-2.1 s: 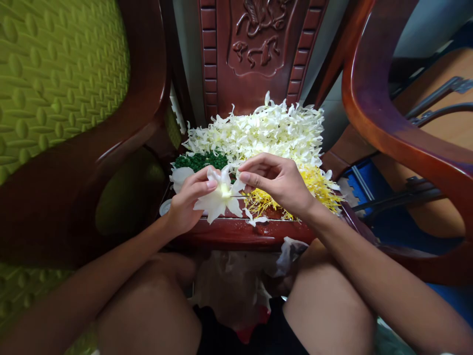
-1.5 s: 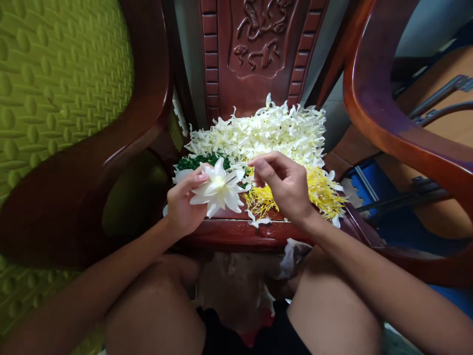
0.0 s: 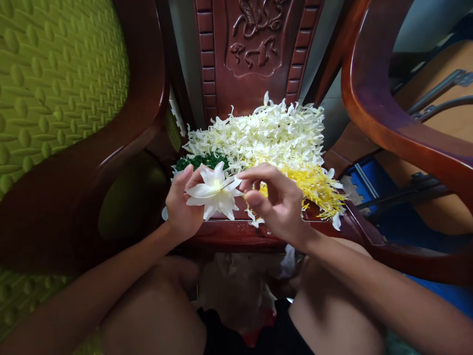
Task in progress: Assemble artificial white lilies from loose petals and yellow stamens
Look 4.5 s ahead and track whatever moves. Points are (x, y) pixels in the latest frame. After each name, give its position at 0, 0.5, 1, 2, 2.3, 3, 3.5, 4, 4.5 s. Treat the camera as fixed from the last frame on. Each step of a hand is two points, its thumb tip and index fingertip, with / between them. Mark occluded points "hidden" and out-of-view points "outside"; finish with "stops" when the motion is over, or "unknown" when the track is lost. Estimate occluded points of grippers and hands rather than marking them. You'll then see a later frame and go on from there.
white artificial lily on wire stem: (216, 191) (213, 194) (214, 197) (217, 190) (218, 194) (223, 198) stops
left hand: (197, 161)/(213, 179) (196, 157)/(214, 183) (207, 172)/(213, 188) (215, 181)/(209, 180) (216, 180)/(211, 185) (222, 185)/(218, 186) (218, 182)/(223, 188) (230, 195)/(222, 191) (227, 190)/(220, 185)
right hand: (238, 194)/(237, 183) (227, 200)/(222, 197) (226, 203)/(222, 201) (241, 185)/(236, 175) (235, 176)/(233, 175) (228, 192)/(232, 185) (230, 189)/(235, 185) (232, 182)/(232, 179) (235, 172)/(231, 170)

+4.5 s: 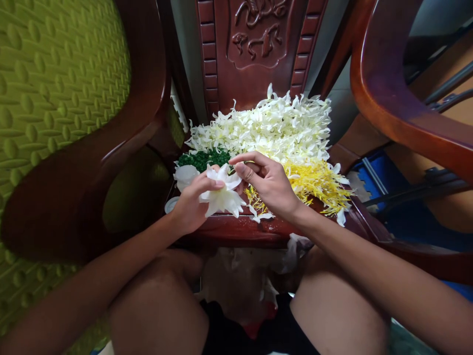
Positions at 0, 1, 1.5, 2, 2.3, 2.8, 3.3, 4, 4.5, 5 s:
white artificial lily on wire stem: (223, 190) (219, 186) (229, 216) (196, 186) (188, 179) (189, 179) (190, 179) (223, 222) (213, 206) (205, 199)
pink-handled glue brush: hidden hidden (170, 208) (202, 177) (229, 150) (198, 175) (200, 176) hidden hidden hidden
left hand: (226, 183)/(219, 179) (229, 179)/(215, 179) (249, 225)/(231, 212) (197, 171)/(191, 177) (179, 162)/(177, 174) (180, 162)/(176, 176) (181, 163)/(176, 175) (231, 202)/(224, 208) (214, 184)/(211, 194) (186, 159)/(204, 187)
right hand: (233, 165)/(230, 164) (241, 153)/(237, 158) unknown

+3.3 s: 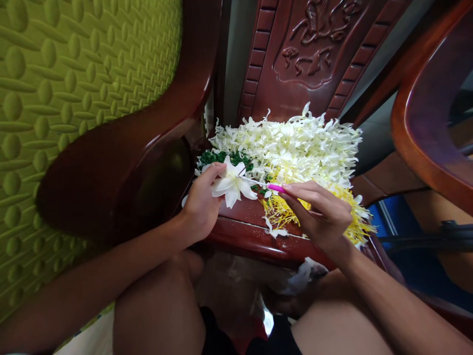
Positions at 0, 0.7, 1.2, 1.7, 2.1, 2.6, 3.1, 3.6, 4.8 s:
white artificial lily on wire stem: (234, 181) (266, 234) (256, 215) (250, 206) (244, 195) (244, 190) (245, 191) (256, 185) (257, 181)
left hand: (228, 163)/(221, 174) (280, 216)/(266, 219) (263, 193)/(253, 202) (240, 161)/(249, 193) (223, 152)/(242, 182) (226, 150)/(240, 182) (224, 149)/(240, 182) (252, 183)/(242, 180) (250, 184)/(240, 194)

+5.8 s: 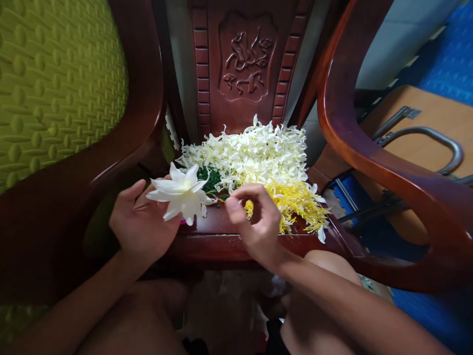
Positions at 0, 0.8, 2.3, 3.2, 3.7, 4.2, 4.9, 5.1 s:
white artificial lily on wire stem: (182, 192) (188, 194) (193, 207) (194, 207) (194, 211) (192, 212) (194, 216) (199, 214)
white petal layer: hidden (248, 163) (202, 207) (199, 205) (196, 209) (195, 210) (195, 213) (202, 208)
left hand: (148, 175)/(163, 180) (164, 179)/(173, 183) (180, 187)/(183, 192) (182, 186)/(185, 195) (185, 187)/(188, 195) (188, 187)/(189, 194) (193, 188)/(194, 198) (194, 187)/(194, 196)
right hand: (222, 199)/(231, 198) (243, 162)/(245, 160) (215, 212)/(215, 213) (208, 210)/(205, 203) (208, 213)/(202, 210) (205, 218)/(200, 214) (204, 224)/(201, 215) (207, 226)/(206, 209)

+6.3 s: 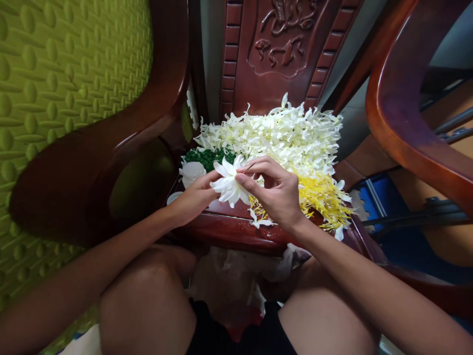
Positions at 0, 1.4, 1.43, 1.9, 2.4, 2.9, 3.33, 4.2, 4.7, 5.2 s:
white artificial lily on wire stem: (231, 181) (220, 179) (220, 179) (224, 183) (228, 186) (229, 187) (228, 186) (228, 191) stops
left hand: (236, 193)/(235, 186) (226, 182)/(220, 180) (226, 184)/(220, 181) (223, 188)/(220, 192) (224, 190)/(218, 197) (227, 190)/(219, 197) (232, 190)/(224, 198) (237, 195)/(230, 203) (236, 197)/(232, 198) (241, 200)/(233, 202)
right hand: (237, 178)/(238, 176) (250, 178)/(254, 175) (250, 179)/(254, 174) (245, 190)/(247, 180) (248, 186)/(254, 178) (248, 191)/(253, 178) (245, 192)/(241, 189) (237, 197)/(237, 184) (236, 198)/(236, 194) (237, 196)/(237, 191)

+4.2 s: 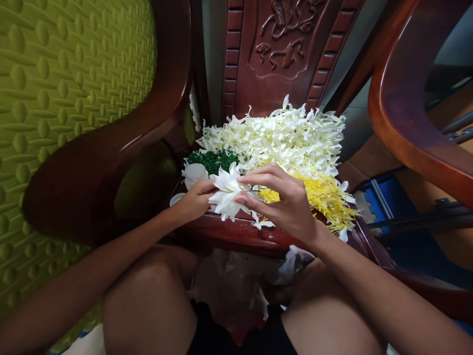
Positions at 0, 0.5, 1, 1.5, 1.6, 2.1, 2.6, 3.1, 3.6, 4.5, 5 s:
white artificial lily on wire stem: (228, 191) (226, 193) (228, 191) (238, 170) (247, 167) (281, 173) (289, 165) (284, 167) (289, 169) (277, 186) (277, 189)
left hand: (238, 196)/(231, 204) (237, 198)/(233, 199) (242, 200)/(234, 203) (250, 183)/(239, 178) (257, 182)/(246, 174) (290, 185)/(276, 177) (288, 180)/(278, 177) (278, 176)/(266, 178) (287, 180)/(267, 173) (283, 182)/(266, 167) (285, 184)/(271, 184)
right hand: (237, 198)/(236, 185) (236, 199)/(236, 195) (237, 196)/(237, 191) (296, 164)/(281, 183) (284, 176)/(273, 193) (289, 195)/(286, 192) (287, 193)/(289, 184) (290, 187)/(287, 176) (296, 188)/(298, 183) (288, 182)/(286, 171) (287, 183)/(286, 166)

